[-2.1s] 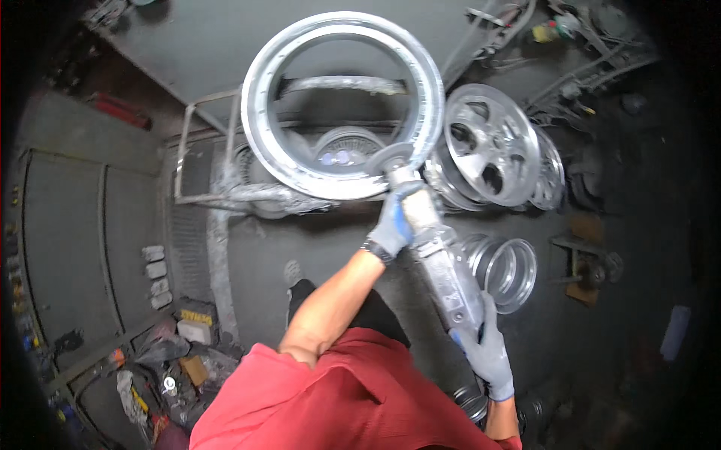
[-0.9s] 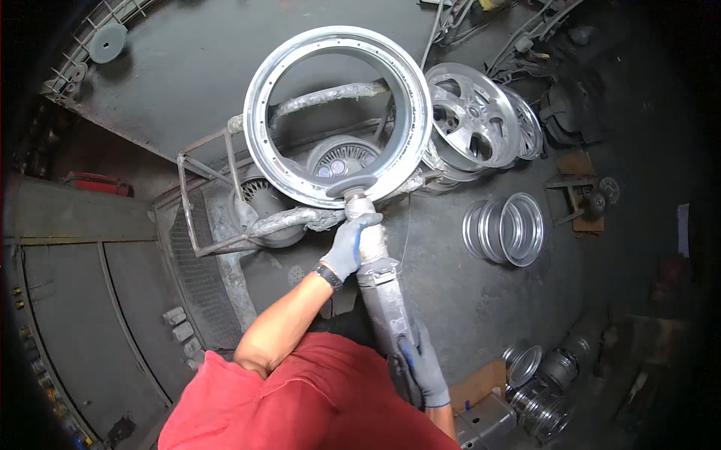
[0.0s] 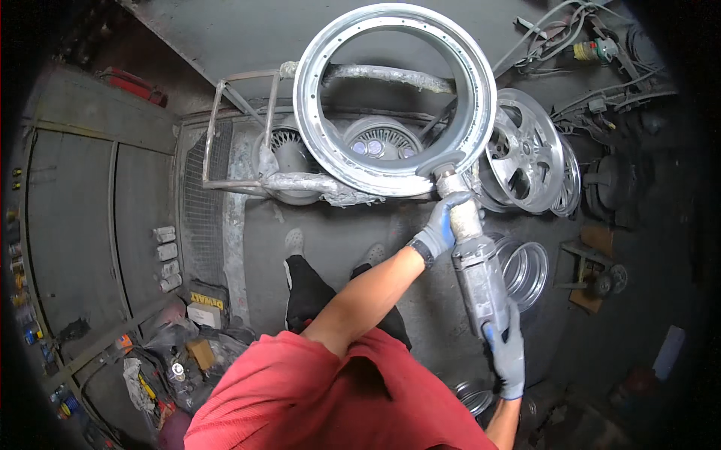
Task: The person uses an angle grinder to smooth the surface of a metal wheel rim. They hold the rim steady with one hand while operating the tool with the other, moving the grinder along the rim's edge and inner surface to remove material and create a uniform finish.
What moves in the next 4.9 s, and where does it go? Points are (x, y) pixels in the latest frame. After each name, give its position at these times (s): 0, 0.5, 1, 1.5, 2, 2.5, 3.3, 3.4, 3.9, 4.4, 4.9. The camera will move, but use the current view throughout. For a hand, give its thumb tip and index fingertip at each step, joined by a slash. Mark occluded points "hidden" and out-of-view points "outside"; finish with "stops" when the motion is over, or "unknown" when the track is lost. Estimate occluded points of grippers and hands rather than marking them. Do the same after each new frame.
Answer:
large grey metal grinder: (474, 256) (359, 269) (359, 275) (459, 271) (408, 279) (334, 266) (401, 276) (421, 275) (415, 276) (338, 251) (339, 264)
left hand: (464, 194)/(472, 197) (386, 211)/(383, 211) (383, 216)/(378, 208) (455, 217)/(455, 212) (418, 225)/(414, 217) (366, 210)/(366, 200) (403, 223)/(401, 213) (419, 223)/(418, 216) (416, 220)/(412, 213) (362, 192)/(362, 177) (360, 210)/(364, 197)
right hand: (488, 326)/(509, 300) (352, 340)/(361, 323) (366, 330)/(367, 318) (476, 312)/(481, 298) (421, 325)/(427, 312) (334, 319)/(337, 305) (421, 323)/(423, 309) (440, 320)/(442, 306) (434, 317)/(434, 305) (344, 307)/(341, 298) (344, 316)/(350, 305)

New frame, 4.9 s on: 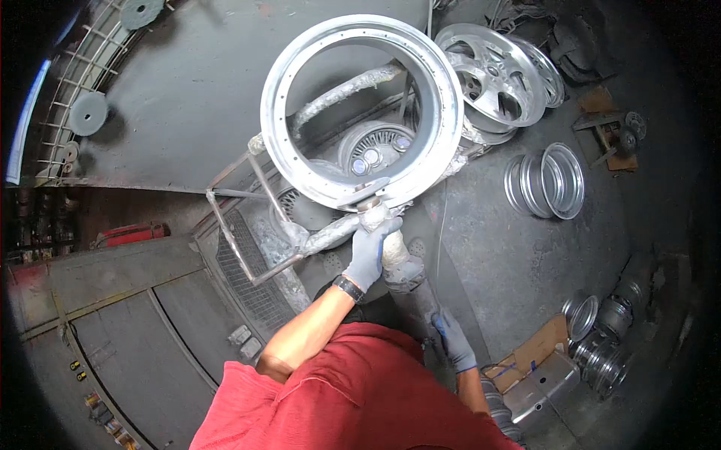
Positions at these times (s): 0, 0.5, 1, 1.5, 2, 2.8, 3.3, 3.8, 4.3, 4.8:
large grey metal grinder: (406, 278) (487, 242) (451, 271) (372, 275) (431, 279) (397, 289) (402, 287) (373, 272) (435, 272) (442, 274)
left hand: (396, 224)/(392, 211) (461, 199)/(460, 196) (433, 216)/(429, 208) (371, 214)/(366, 199) (422, 221)/(417, 214) (406, 221)/(405, 221) (412, 225)/(410, 219) (374, 206)/(374, 197) (422, 216)/(418, 211) (429, 213)/(424, 208)
right hand: (435, 317)/(434, 304) (521, 271)/(520, 256) (484, 304)/(482, 290) (396, 321)/(389, 309) (461, 323)/(459, 315) (411, 353)/(411, 341) (412, 346)/(410, 337) (394, 326)/(393, 311) (466, 311)/(465, 296) (472, 313)/(467, 302)

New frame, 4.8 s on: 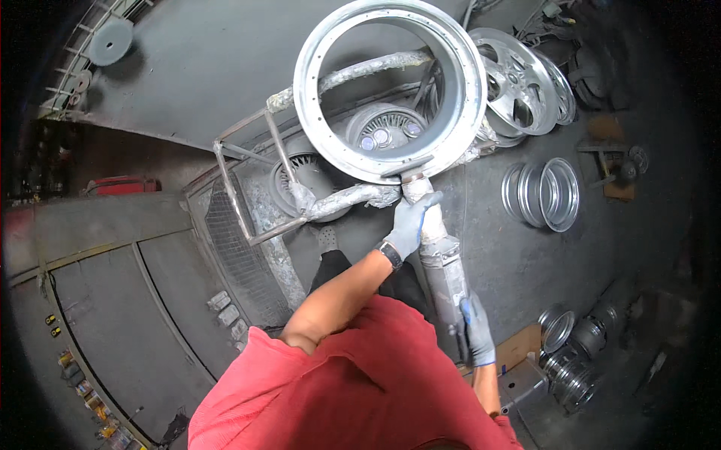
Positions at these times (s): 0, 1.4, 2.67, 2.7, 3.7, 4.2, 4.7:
large grey metal grinder: (440, 258) (396, 251) (396, 264) (395, 264) (407, 260) (399, 245) (492, 224)
left hand: (438, 196)/(432, 191) (402, 189)/(400, 176) (415, 205)/(411, 195) (415, 204)/(410, 194) (425, 203)/(422, 194) (398, 182)/(394, 174) (473, 172)/(470, 170)
right hand: (465, 300)/(459, 290) (414, 295)/(413, 281) (405, 315)/(395, 304) (405, 314)/(393, 304) (414, 316)/(411, 305) (423, 293)/(421, 279) (521, 259)/(519, 248)

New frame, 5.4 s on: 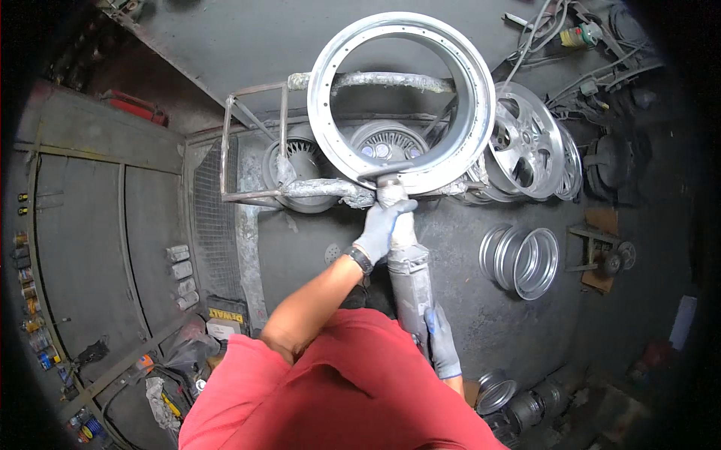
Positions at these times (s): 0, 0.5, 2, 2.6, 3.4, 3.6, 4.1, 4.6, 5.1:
large grey metal grinder: (408, 264) (449, 253) (511, 214) (473, 231) (496, 235) (478, 246) (444, 246) (502, 235) (450, 260)
left hand: (412, 204)/(405, 199) (433, 199)/(427, 195) (486, 174)/(477, 167) (445, 185)/(434, 179) (478, 188)/(473, 183) (461, 196)/(456, 189) (426, 192)/(417, 185) (483, 184)/(479, 181) (443, 203)/(436, 199)
right hand: (431, 311)/(426, 302) (480, 286)/(474, 276) (546, 236)/(535, 224) (510, 252)/(500, 243) (528, 265)/(518, 254) (509, 277)/(499, 264) (479, 277)/(470, 268) (529, 268)/(526, 254) (476, 298)/(470, 286)

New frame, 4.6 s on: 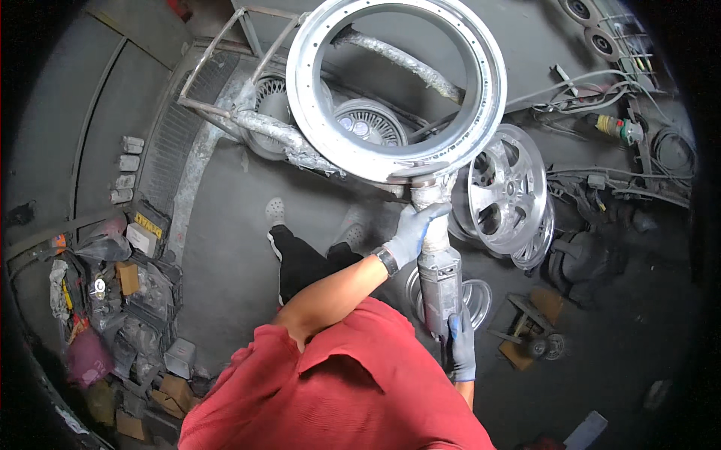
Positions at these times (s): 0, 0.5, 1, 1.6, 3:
large grey metal grinder: (439, 268) (371, 266) (362, 258) (442, 269) (397, 254)
left hand: (444, 206)/(441, 202) (391, 203)/(387, 197) (380, 195)/(375, 184) (448, 208)/(448, 206) (394, 193)/(394, 183)
right hand: (452, 315)/(455, 299) (381, 318)/(382, 303) (378, 309)/(376, 295) (450, 323)/(459, 307) (423, 298)/(424, 283)

